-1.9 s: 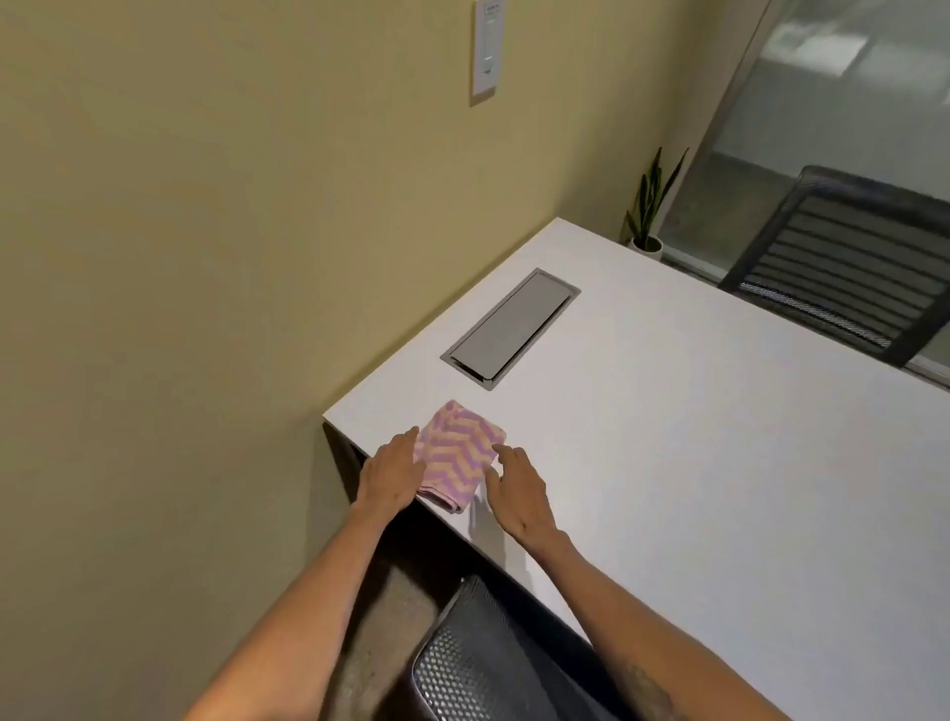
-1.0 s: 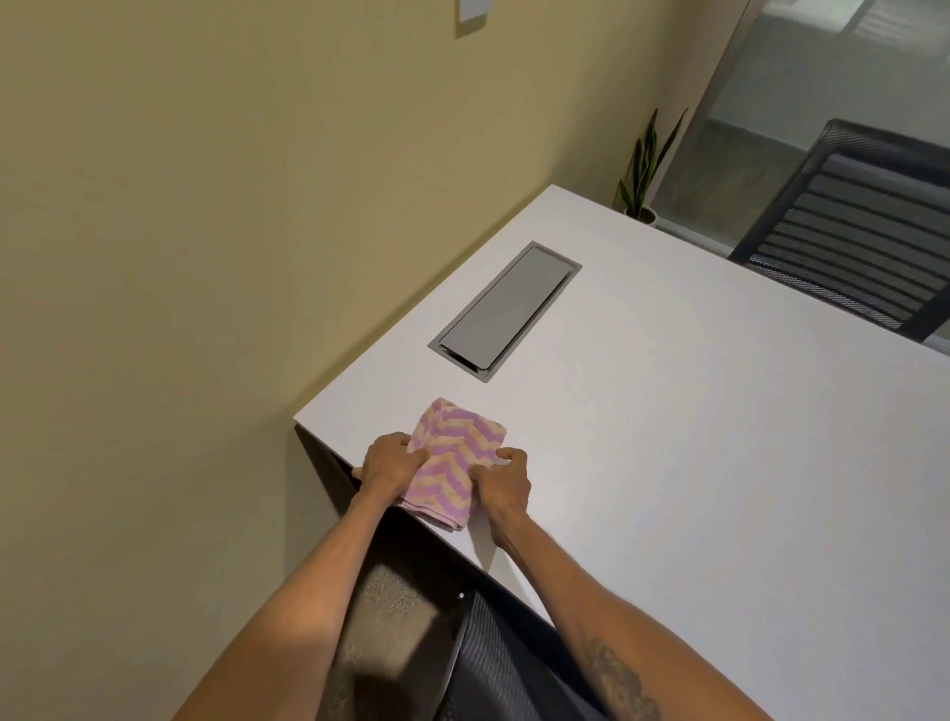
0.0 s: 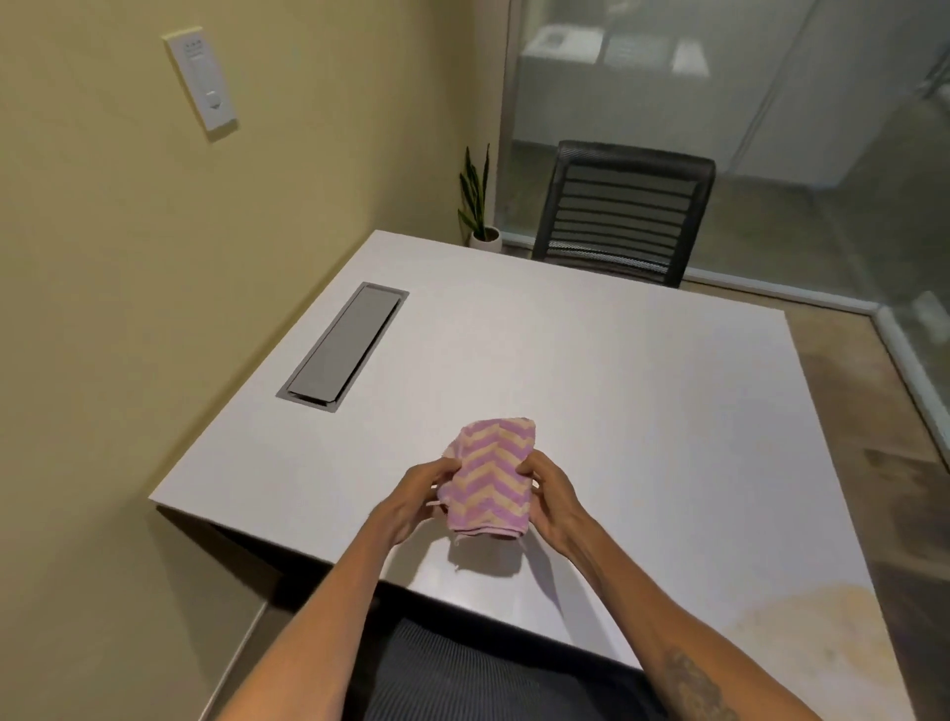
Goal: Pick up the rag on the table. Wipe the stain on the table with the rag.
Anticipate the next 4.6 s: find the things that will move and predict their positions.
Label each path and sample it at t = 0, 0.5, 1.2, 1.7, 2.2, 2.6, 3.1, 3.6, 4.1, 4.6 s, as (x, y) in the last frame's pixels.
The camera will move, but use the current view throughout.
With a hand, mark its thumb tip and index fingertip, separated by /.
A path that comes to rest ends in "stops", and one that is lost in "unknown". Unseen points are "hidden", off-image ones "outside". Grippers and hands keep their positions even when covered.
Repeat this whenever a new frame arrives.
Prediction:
pink and yellow zigzag rag: (490, 477) (711, 560) outside outside outside (887, 710) (888, 705) (880, 611) (899, 648) outside
left hand: (465, 470)/(472, 478) (683, 563)/(680, 538) outside (888, 702)/(877, 663) (723, 601)/(706, 558) (682, 586)/(673, 542) (655, 582)/(659, 544) (674, 579)/(667, 544) (665, 582)/(667, 546) (656, 581)/(661, 544)
right hand: (522, 476)/(507, 463) (742, 553)/(736, 534) outside outside (899, 689)/(918, 685) (858, 684)/(889, 655) (858, 673)/(903, 657) (883, 577)/(880, 563) (892, 619)/(869, 623) (924, 690)/(899, 690)

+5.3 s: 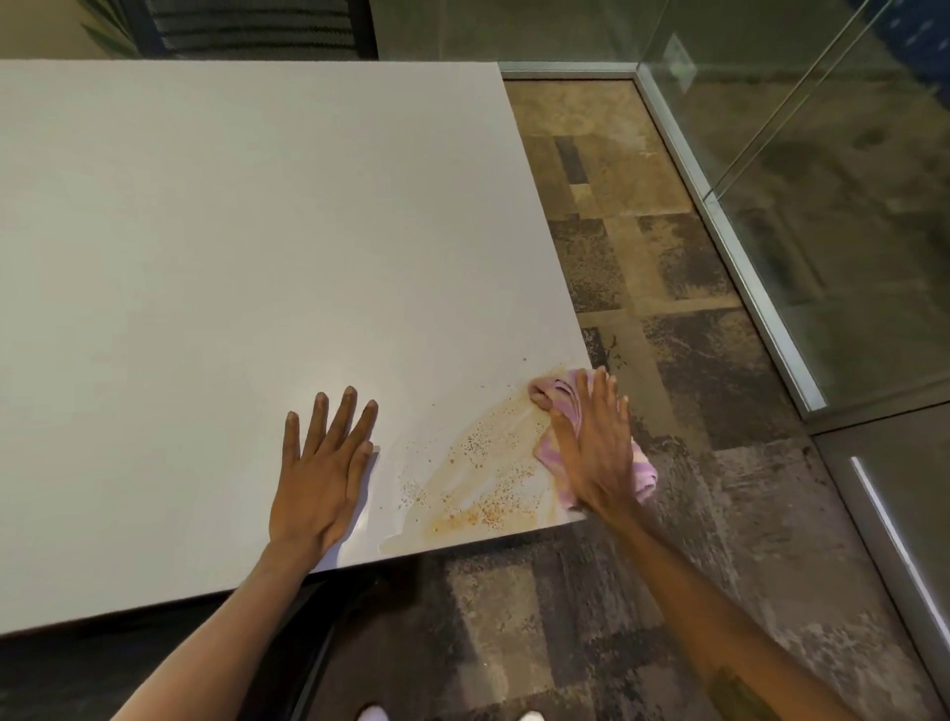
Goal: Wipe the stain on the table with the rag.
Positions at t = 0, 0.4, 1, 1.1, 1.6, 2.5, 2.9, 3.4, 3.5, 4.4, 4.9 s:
pink and yellow zigzag rag: (582, 440) (548, 390) (567, 403) (559, 379) (545, 480) (530, 515) (468, 458) (398, 554) (395, 560) (541, 516) (608, 515)
left hand: (362, 448)/(362, 404) (357, 445)/(350, 400) (344, 452)/(346, 407) stops
right hand: (559, 411)/(590, 374) (512, 375)/(534, 328) (552, 395)/(554, 348) (537, 369)/(537, 328) (523, 485)/(497, 442) (510, 520)/(481, 485) (434, 457)/(425, 409) (372, 594)/(342, 552) (369, 619)/(339, 555) (505, 545)/(479, 513) (558, 538)/(540, 499)

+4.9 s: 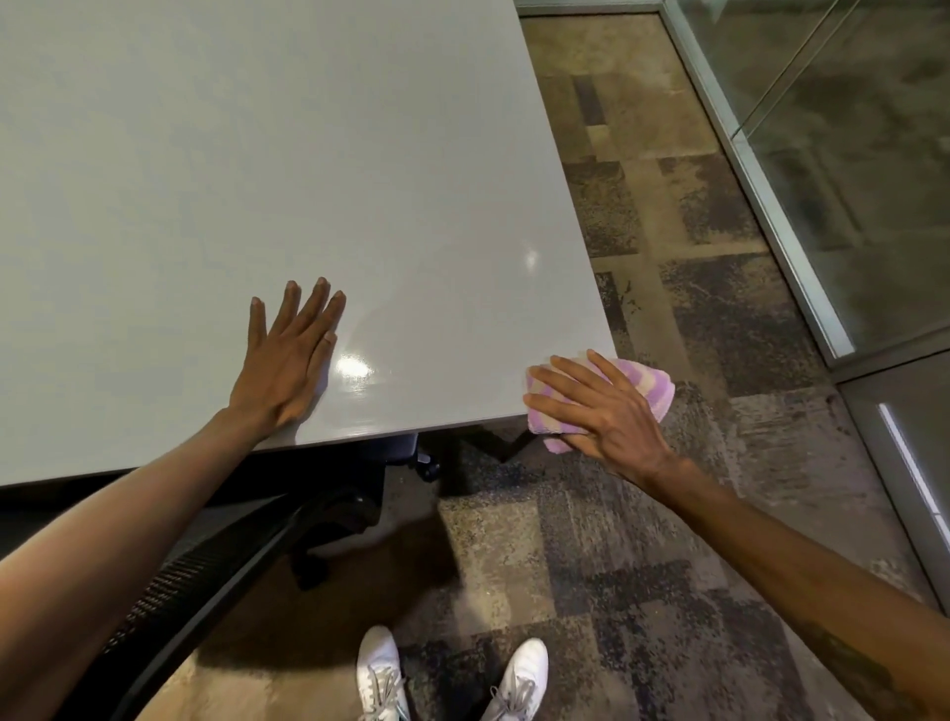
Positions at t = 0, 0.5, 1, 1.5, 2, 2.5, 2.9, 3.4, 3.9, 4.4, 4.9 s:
pink and yellow zigzag rag: (600, 401) (487, 415) (410, 420) (550, 401) (647, 409) (633, 412) (589, 342) (564, 257) (535, 244) (423, 340) (385, 425)
left hand: (324, 334)/(332, 292) (325, 334)/(333, 295) (322, 331)/(330, 292) (323, 333)/(332, 293) (327, 336)/(331, 294) (326, 331)/(331, 293) (324, 326)/(331, 291) (324, 334)/(333, 293) (322, 328)/(326, 292) (315, 327)/(317, 289) (306, 342)/(312, 289)
right hand: (547, 427)/(529, 388) (442, 454)/(415, 405) (355, 453)/(344, 407) (508, 443)/(486, 395) (620, 432)/(599, 378) (617, 359)/(613, 365) (604, 291)/(600, 301) (573, 203)/(590, 206) (503, 208)/(499, 200) (367, 308)/(371, 290) (319, 418)/(314, 395)

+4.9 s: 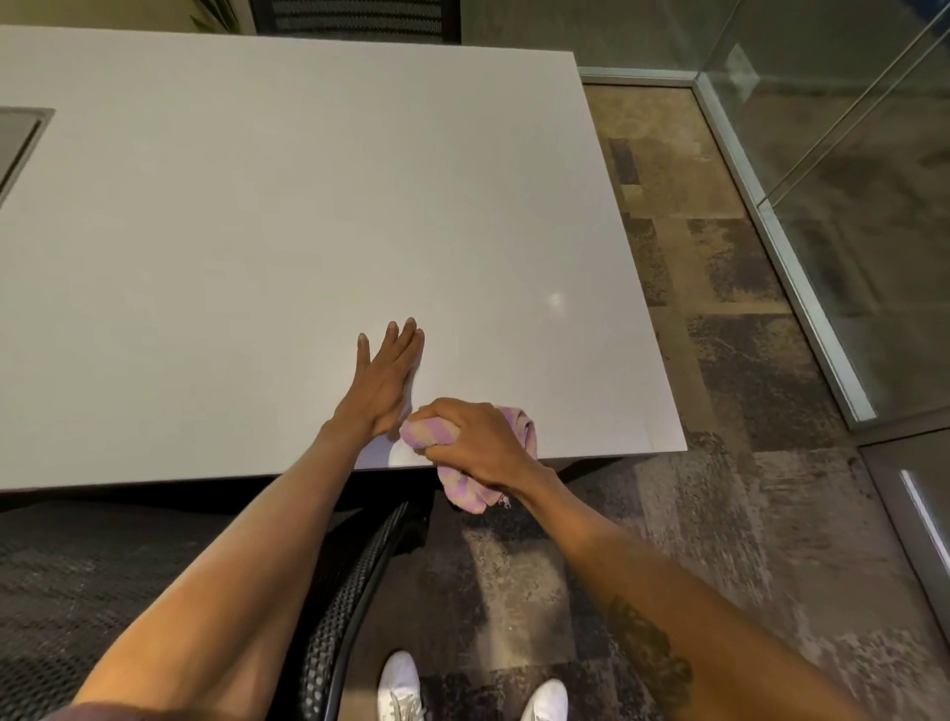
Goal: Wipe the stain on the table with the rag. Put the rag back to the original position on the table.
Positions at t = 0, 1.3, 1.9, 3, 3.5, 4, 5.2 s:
pink and yellow zigzag rag: (475, 455) (664, 442) (635, 418) (621, 283) (652, 386) (646, 470) (562, 450)
left hand: (403, 374)/(410, 329) (409, 395)/(406, 355) (412, 396)/(406, 355) (405, 399)/(405, 360) (407, 392)/(409, 353) (397, 432)/(421, 394) (511, 363)/(512, 363)
right hand: (420, 443)/(413, 423) (673, 407)/(672, 390) (643, 386)/(631, 359) (606, 272)/(620, 258) (634, 380)/(655, 361) (635, 452)/(659, 444) (590, 404)/(595, 361)

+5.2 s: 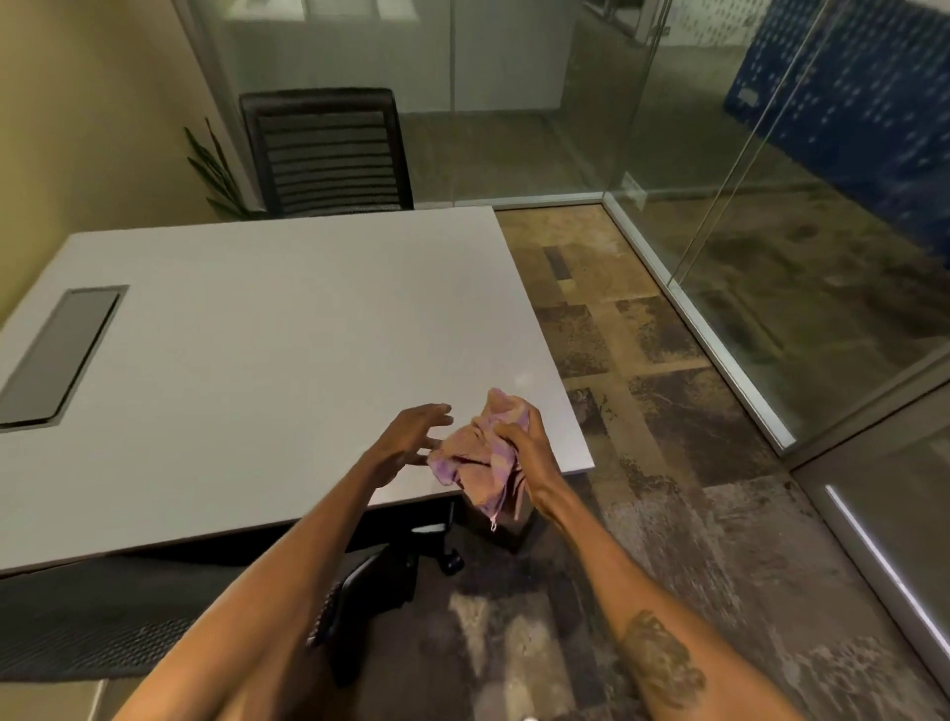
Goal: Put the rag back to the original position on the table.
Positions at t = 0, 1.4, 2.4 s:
pink and yellow zigzag rag: (484, 456) (105, 376) outside
left hand: (447, 407)/(452, 410) (51, 375)/(66, 361) outside
right hand: (493, 424)/(498, 402) (156, 332)/(170, 338) outside

